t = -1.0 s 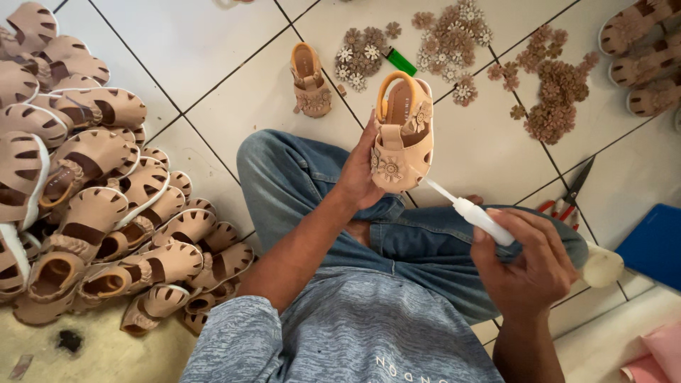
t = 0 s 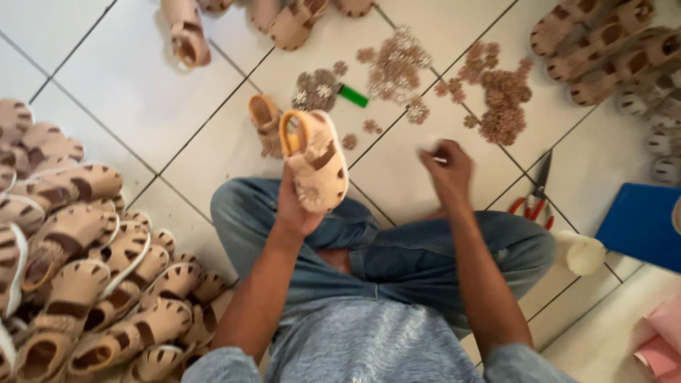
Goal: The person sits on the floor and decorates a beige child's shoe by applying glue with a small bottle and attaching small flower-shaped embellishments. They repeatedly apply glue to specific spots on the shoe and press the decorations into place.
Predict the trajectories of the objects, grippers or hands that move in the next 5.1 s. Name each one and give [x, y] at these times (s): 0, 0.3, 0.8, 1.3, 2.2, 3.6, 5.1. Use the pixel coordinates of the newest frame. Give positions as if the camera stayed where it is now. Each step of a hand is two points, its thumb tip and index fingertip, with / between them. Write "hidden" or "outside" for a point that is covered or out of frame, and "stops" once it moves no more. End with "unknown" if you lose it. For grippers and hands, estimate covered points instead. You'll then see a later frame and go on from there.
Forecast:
beige child's sandal with flowers: [314, 162] [309, 165] [309, 165] [324, 168] [359, 174] [365, 176] [390, 201]
small brown flower embellishment: hidden hidden hidden [461, 128] [395, 197] [381, 201] [376, 221]
left hand: [290, 159]/[318, 147] [288, 159]/[315, 149] [290, 157]/[317, 145] [302, 162]/[328, 153] [330, 164]/[367, 160] [335, 164]/[370, 160] [356, 191]/[363, 173]
right hand: [421, 150]/[432, 145] [400, 143]/[409, 137] [457, 125]/[469, 118] [488, 124]/[460, 122] [404, 200]/[400, 201] [387, 203]/[390, 205] [388, 225]/[386, 228]

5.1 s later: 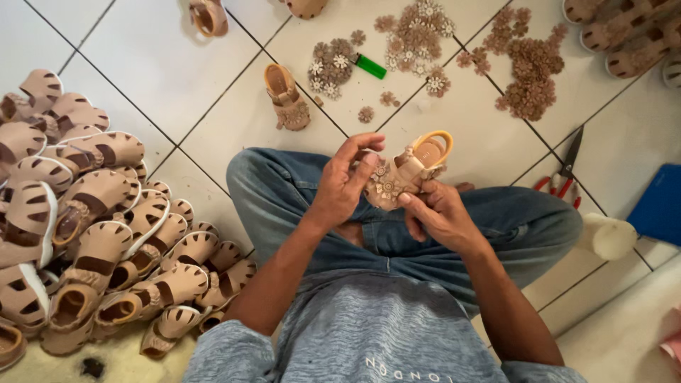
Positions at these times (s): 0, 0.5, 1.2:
beige child's sandal with flowers: [405, 172] [409, 172] [428, 168]
left hand: [371, 160]/[378, 143] [381, 166]/[393, 152] [404, 191]/[399, 180]

